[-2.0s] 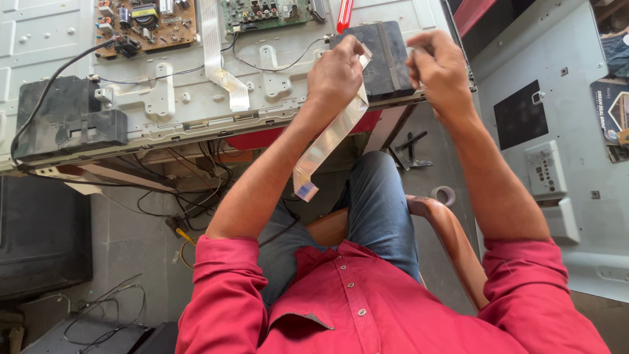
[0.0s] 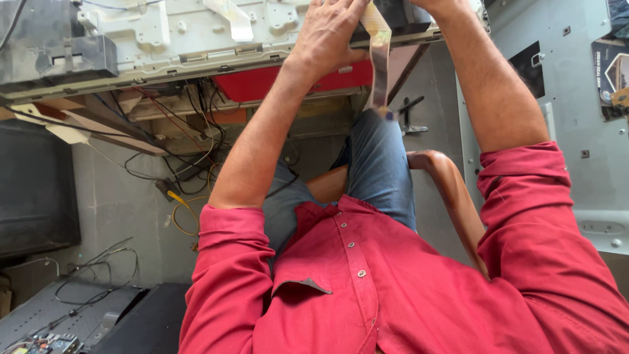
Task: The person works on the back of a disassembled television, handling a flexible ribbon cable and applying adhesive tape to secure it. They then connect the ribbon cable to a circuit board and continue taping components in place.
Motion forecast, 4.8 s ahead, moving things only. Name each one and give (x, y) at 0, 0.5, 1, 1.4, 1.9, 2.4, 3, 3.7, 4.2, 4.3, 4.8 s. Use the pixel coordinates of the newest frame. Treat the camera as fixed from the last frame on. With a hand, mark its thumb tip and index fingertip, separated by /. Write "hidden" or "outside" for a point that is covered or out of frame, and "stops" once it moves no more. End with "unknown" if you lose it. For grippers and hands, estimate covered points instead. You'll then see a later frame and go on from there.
flat flexible ribbon cable with blue tip: (379, 47) (374, 46) (374, 39) (379, 45) (379, 41) (378, 39) (380, 39) (377, 40) (377, 38) (375, 37) (372, 35)
left hand: (365, 54)/outside (362, 30)/outside (364, 26)/outside (368, 31)/outside (368, 30)/outside (368, 30)/outside (370, 27)/outside (365, 27)/outside stops

